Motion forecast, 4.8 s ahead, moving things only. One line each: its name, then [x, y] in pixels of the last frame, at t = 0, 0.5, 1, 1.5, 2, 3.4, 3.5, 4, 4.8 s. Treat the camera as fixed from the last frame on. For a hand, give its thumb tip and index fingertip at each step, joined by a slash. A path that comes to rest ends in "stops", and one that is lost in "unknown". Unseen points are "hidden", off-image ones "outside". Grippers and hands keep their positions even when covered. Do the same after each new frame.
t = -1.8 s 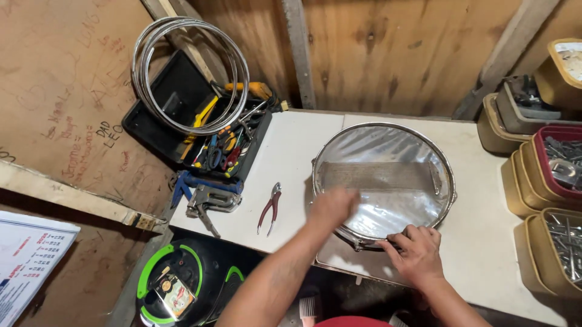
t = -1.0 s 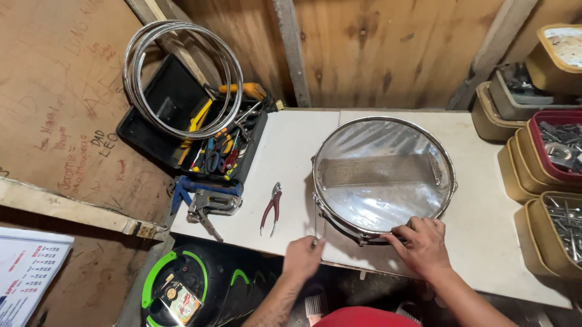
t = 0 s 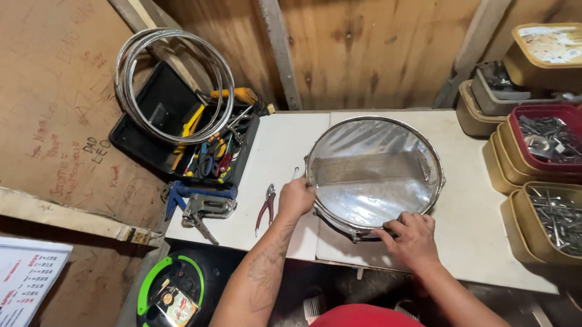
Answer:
left hand: [308, 189]/[313, 188] [311, 191]/[312, 206] [304, 191]/[308, 197] [300, 194]/[299, 188] [319, 202]/[314, 195] [309, 211]/[305, 204] [311, 203]/[320, 201] [307, 199]/[303, 203] [302, 191]/[307, 187]

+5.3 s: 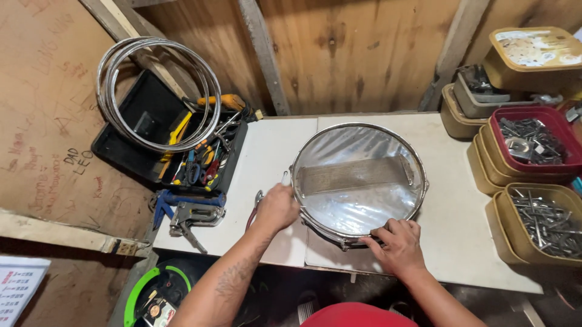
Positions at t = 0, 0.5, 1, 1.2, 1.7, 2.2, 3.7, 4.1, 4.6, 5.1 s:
left hand: [293, 202]/[291, 199] [305, 204]/[297, 207] [310, 203]/[302, 195] [292, 199]/[295, 194] [296, 199]/[296, 191] [294, 195]/[298, 192] [302, 201]/[298, 192] [304, 209]/[301, 206] [298, 200]/[298, 197] [291, 203]/[293, 197]
right hand: [362, 239]/[372, 236] [362, 240]/[373, 236] [362, 240]/[376, 236] [350, 228]/[353, 194] [344, 259]/[340, 231] [349, 262]/[341, 233] stops

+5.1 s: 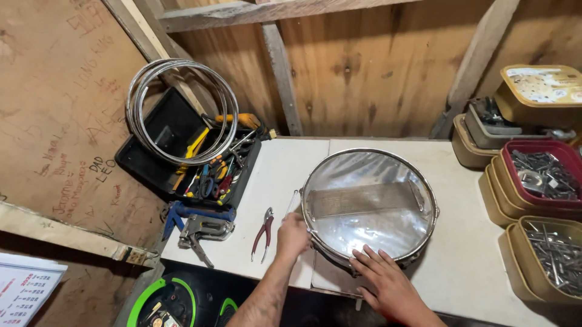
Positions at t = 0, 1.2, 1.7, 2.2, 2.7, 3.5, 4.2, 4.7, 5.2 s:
metal tension rod: hidden hidden hidden [309, 236] [308, 233] [303, 239] [304, 234] [305, 234] [326, 230]
left hand: [300, 223]/[303, 218] [308, 222]/[313, 232] [311, 239]/[313, 231] [302, 266]/[292, 248] [308, 239]/[307, 231] [307, 239]/[309, 235] [311, 237]/[307, 232] [304, 243]/[307, 234] [303, 226]/[300, 225]
right hand: [358, 289]/[350, 260] [357, 277]/[354, 257] [354, 239]/[353, 205] [340, 264]/[340, 251] [345, 264]/[343, 252] [307, 233]/[300, 233] [307, 233]/[311, 234] [311, 231]/[312, 234] [325, 232]/[320, 226]

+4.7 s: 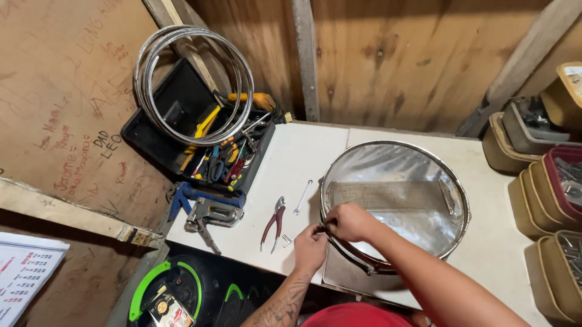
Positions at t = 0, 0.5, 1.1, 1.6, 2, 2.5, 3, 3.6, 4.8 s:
chrome snare drum: [395, 203] [395, 203] [395, 203] [395, 203] [395, 203] [396, 205] [397, 207] [396, 210] [394, 220]
small metal drum key: [286, 240] [286, 240] [286, 240] [286, 240] [288, 240] [290, 240] [293, 230] [297, 214] hidden
metal tension rod: [323, 226] [346, 225] [363, 252] hidden hidden hidden hidden hidden hidden
left hand: [322, 236]/[325, 226] [323, 219]/[319, 217] [362, 248]/[355, 242] [407, 265]/[408, 260] [320, 218]/[316, 214] [287, 246]/[287, 236] [294, 259]/[299, 248] [294, 217]/[298, 211] [325, 214]/[313, 209]
right hand: [331, 225]/[331, 228] [347, 227]/[342, 221] [367, 255]/[368, 250] [525, 282]/[533, 274] [503, 280]/[516, 270] [411, 267]/[422, 272] [399, 257]/[411, 268] [412, 265]/[415, 266] [424, 274]/[429, 269]

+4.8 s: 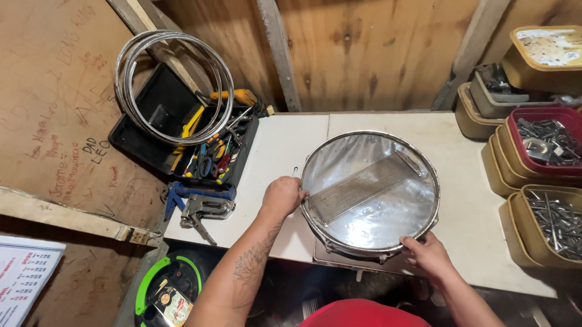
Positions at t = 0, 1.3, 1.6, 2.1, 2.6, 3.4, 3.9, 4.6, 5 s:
left hand: [307, 194]/[296, 191] [292, 191]/[292, 190] [310, 204]/[294, 201] [306, 198]/[294, 193] [286, 200]/[293, 196] [293, 193]/[293, 191] [308, 207]/[301, 202] [308, 209]/[303, 202] [290, 208]/[295, 192]

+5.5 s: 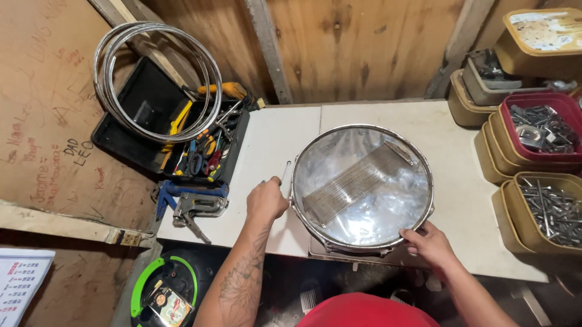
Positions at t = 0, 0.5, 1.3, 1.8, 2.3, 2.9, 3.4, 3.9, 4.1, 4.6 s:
chrome snare drum: [362, 187] [362, 187] [363, 187] [363, 186] [360, 186] [362, 177] [358, 174] stops
left hand: [284, 200]/[278, 189] [282, 194]/[279, 183] [292, 186]/[280, 177] [282, 200]/[276, 178] [283, 186]/[279, 194] [300, 215]/[298, 206] [303, 213]/[301, 205] [303, 212]/[301, 203] [300, 211]/[303, 205] [299, 209]/[302, 208]
right hand: [402, 230]/[406, 225] [402, 229]/[407, 224] [403, 229]/[407, 224] [402, 229]/[406, 225] [402, 227]/[405, 222] [400, 201]/[410, 188] [325, 213]/[323, 208] [299, 209]/[302, 204] [299, 209]/[299, 205] [300, 202]/[300, 207]

